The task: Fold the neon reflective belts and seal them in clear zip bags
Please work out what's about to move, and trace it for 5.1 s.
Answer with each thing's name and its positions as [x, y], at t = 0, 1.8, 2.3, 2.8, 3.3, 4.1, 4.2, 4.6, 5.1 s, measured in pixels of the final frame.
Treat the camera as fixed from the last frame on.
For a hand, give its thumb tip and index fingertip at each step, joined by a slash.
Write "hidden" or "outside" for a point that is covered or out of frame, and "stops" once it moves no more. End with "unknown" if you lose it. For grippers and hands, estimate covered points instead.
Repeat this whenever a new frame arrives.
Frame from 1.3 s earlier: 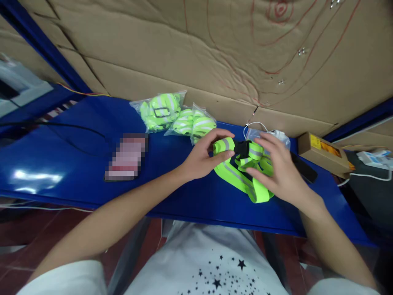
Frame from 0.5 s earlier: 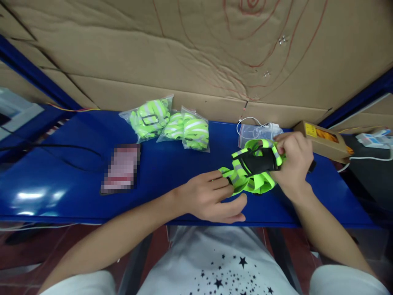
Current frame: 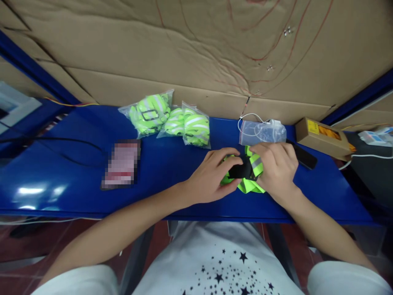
neon reflective belt with black buckle: [247, 170] hidden [230, 149] [234, 143] [237, 152] [237, 153] stops

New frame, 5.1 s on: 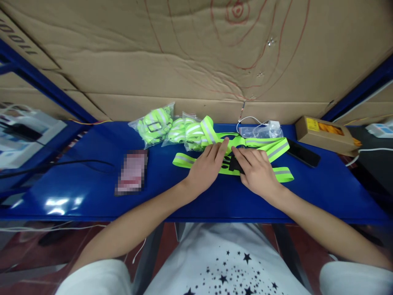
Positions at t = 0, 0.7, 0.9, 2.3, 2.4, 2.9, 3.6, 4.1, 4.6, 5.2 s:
neon reflective belt with black buckle: [231, 156] [234, 153] [235, 156] [240, 167] [235, 170] [227, 172] [235, 166] [232, 168] [229, 174] [236, 177]
left hand: [217, 157]/[227, 140] [223, 167]/[239, 147] [236, 182]/[240, 146] [225, 168]/[233, 171] [225, 182]/[230, 180] [226, 174]/[225, 181] [239, 171]/[235, 155] [242, 183]/[241, 163] [240, 176]/[237, 162] [228, 186]/[245, 177]
right hand: [244, 168]/[232, 148] [241, 168]/[229, 148] [243, 170]/[234, 147] [272, 163]/[236, 131] [268, 179]/[233, 140] [249, 186]/[228, 172] [237, 161]/[232, 156] [233, 170]/[222, 158] [235, 169]/[231, 156] [248, 170]/[235, 163]

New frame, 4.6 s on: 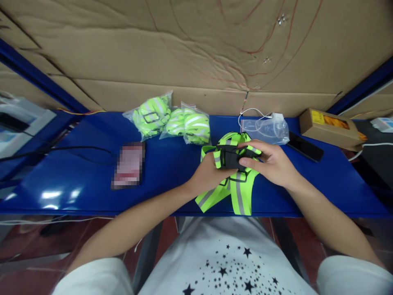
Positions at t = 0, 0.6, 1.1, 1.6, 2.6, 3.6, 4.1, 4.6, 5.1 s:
neon reflective belt with black buckle: [232, 168] [240, 172] [233, 168] [240, 171] [240, 170] [236, 182] [229, 160] [229, 163] [236, 175]
left hand: [243, 171]/[240, 156] [233, 181]/[249, 172] [238, 160]/[248, 156] [241, 171]/[257, 162] [244, 169]/[248, 164] [239, 171]/[241, 158] [222, 150]/[227, 143] [230, 156]/[231, 137] [240, 173]/[238, 147]
right hand: [239, 163]/[234, 150] [253, 164]/[240, 157] [252, 158]/[244, 135] [235, 164]/[233, 148] [264, 155]/[246, 130] [243, 182]/[228, 155] [240, 156]/[234, 143] [235, 170]/[242, 174] [232, 166]/[236, 152]

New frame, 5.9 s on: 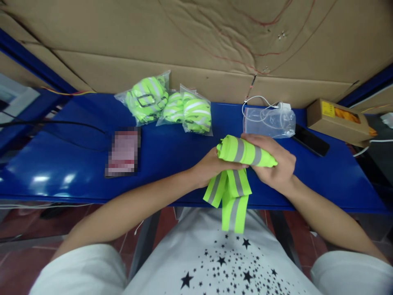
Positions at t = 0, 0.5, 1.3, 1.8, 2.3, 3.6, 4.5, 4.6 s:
neon reflective belt with black buckle: [239, 166] [242, 164] [239, 149] [240, 150] [242, 155] [241, 156] [234, 153] [231, 150]
left hand: [252, 167]/[246, 157] [249, 172]/[246, 149] [247, 166]/[233, 122] [246, 165]/[249, 153] [245, 177]/[248, 158] [225, 128]/[249, 140] [243, 156]/[243, 136] [242, 155]/[240, 136]
right hand: [248, 157]/[249, 137] [255, 159]/[246, 147] [251, 156]/[245, 123] [244, 149]/[241, 136] [238, 166]/[245, 124] [239, 159]/[233, 151] [240, 167]/[259, 121] [240, 156]/[243, 125]

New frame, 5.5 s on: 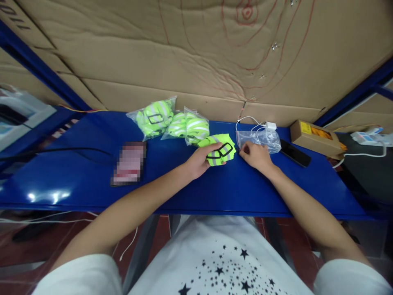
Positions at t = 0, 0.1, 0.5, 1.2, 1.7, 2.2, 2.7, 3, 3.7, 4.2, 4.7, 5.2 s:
neon reflective belt with black buckle: [218, 150] [219, 151] [216, 148] [222, 155] [221, 152] [218, 144] [233, 153] [233, 154] [231, 152] [229, 147] [226, 141] [222, 145]
clear zip bag: [259, 141] [256, 143] [251, 141] [248, 140] [245, 132] [238, 132] [245, 123] [242, 125] [221, 119] [218, 120] [217, 119] [222, 136]
left hand: [224, 145]/[225, 144] [223, 144]/[226, 144] [219, 140]/[222, 140] [229, 150]/[229, 143] [230, 148]/[228, 141] [223, 139]/[221, 134] [230, 158]/[242, 149] [239, 174]/[240, 151] [228, 146]/[232, 142] [233, 151]/[235, 141] [231, 151]/[232, 142] [233, 152]/[236, 152]
right hand: [239, 151]/[242, 152] [238, 154]/[240, 157] [234, 159]/[238, 156] [240, 148]/[236, 149] [239, 153]/[236, 148] [234, 152]/[234, 148] [237, 158]/[235, 139] [237, 158]/[231, 143] [232, 156]/[238, 138] [235, 151]/[239, 141] [236, 153]/[237, 141] [232, 151]/[234, 143]

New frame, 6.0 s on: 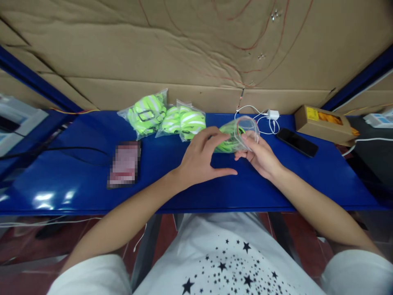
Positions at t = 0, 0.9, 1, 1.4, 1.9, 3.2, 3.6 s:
neon reflective belt with black buckle: [226, 139] [209, 166] [208, 164] [201, 162] [202, 168] [208, 177] [207, 180]
clear zip bag: [233, 136] [211, 158] [211, 156] [205, 154] [206, 159] [213, 168] [213, 172]
left hand: [237, 173]/[228, 138] [214, 126]/[221, 139] [212, 124]/[219, 137] [211, 123]/[217, 138] [217, 129]/[221, 142] [227, 160]/[230, 147] [230, 166]/[233, 150]
right hand: [241, 137]/[240, 139] [234, 145]/[237, 141] [234, 146]/[235, 138] [229, 149]/[233, 153] [229, 153]/[232, 157] stops

